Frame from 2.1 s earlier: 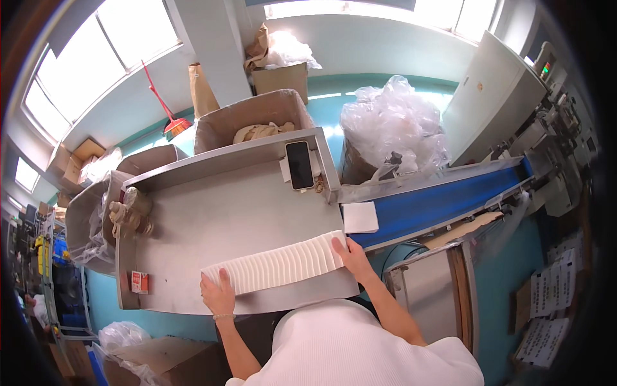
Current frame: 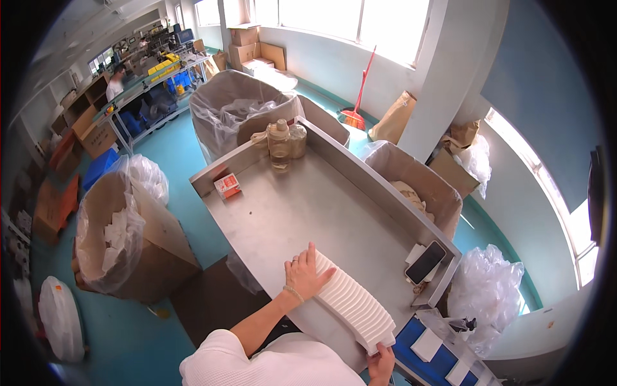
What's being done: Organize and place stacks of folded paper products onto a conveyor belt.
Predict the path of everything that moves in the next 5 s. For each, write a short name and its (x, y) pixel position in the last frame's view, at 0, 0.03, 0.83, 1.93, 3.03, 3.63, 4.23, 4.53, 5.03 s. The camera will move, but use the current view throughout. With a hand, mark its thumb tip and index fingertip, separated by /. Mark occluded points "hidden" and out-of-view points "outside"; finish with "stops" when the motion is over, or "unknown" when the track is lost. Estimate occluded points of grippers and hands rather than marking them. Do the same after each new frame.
row of folded white paper napkins: (349, 301) (350, 301) (357, 308) (360, 307) (362, 307) (366, 306) (362, 310) (364, 306) (358, 309)
small stack of white napkins: hidden hidden hidden hidden hidden hidden hidden (408, 333) (439, 357)
left hand: (333, 270)/(309, 244) (333, 271)/(309, 244) (342, 278)/(320, 251) (346, 282)/(327, 254) (351, 290)/(335, 260) (353, 293)/(340, 263) (349, 296)/(337, 267) (347, 292)/(341, 261) (346, 292)/(340, 262)
right hand: (386, 341)/(386, 334) (391, 342)/(390, 335) (403, 334)/(395, 331) (389, 343)/(386, 338) (397, 333)/(389, 327) (395, 329)/(389, 327) (391, 336)/(385, 334) (399, 337)/(396, 333) (388, 340)/(383, 335)

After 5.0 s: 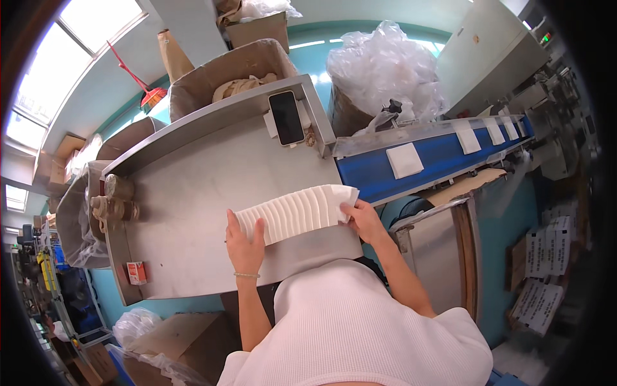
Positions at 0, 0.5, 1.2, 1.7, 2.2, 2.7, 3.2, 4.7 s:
row of folded white paper napkins: (287, 215) (285, 216) (287, 212) (296, 214) (299, 207) stops
small stack of white napkins: (343, 201) (410, 157) (410, 157) (410, 157) hidden hidden hidden hidden
small stack of white napkins: hidden (336, 209) (409, 153) (409, 153) hidden hidden hidden hidden
small stack of white napkins: hidden hidden hidden (358, 176) (405, 161) hidden hidden hidden
left hand: (260, 221)/(227, 210) (261, 219)/(229, 208) (270, 217)/(238, 203) (267, 221)/(236, 207) (281, 210)/(242, 202) (294, 210)/(250, 201) (310, 211)/(265, 196) (327, 216)/(296, 188)
right hand: (344, 201)/(338, 201) (337, 207)/(333, 205) (324, 196)/(322, 196) (346, 190)/(340, 192) (345, 199)/(340, 196) (341, 194)/(333, 196) (335, 192)/(330, 193) (332, 198)/(320, 198)

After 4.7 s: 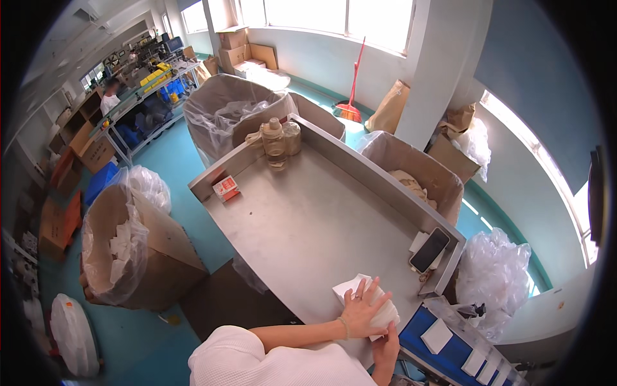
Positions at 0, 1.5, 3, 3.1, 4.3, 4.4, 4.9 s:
row of folded white paper napkins: (374, 304) (372, 306) (376, 310) (376, 310) (383, 311) (382, 312) (386, 316)
right hand: (395, 322)/(388, 314) (387, 332)/(387, 326) (386, 329)/(380, 320) (386, 329)/(380, 320) (395, 320)/(388, 313) (388, 323)/(385, 315) (399, 320)/(392, 315)

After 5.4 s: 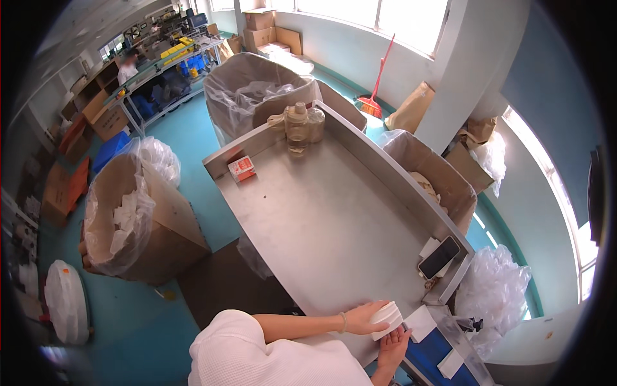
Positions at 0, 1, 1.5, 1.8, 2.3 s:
small stack of white napkins: hidden hidden (381, 326) (409, 325) (445, 354)
left hand: (385, 327)/(388, 298) (385, 328)/(389, 305) (369, 346)/(377, 326) (361, 333)/(369, 315) (385, 347)/(389, 342)
right hand: (410, 330)/(398, 325) (396, 326)/(387, 318) (381, 328)/(378, 328) (407, 334)/(403, 331) (341, 357)/(341, 355)

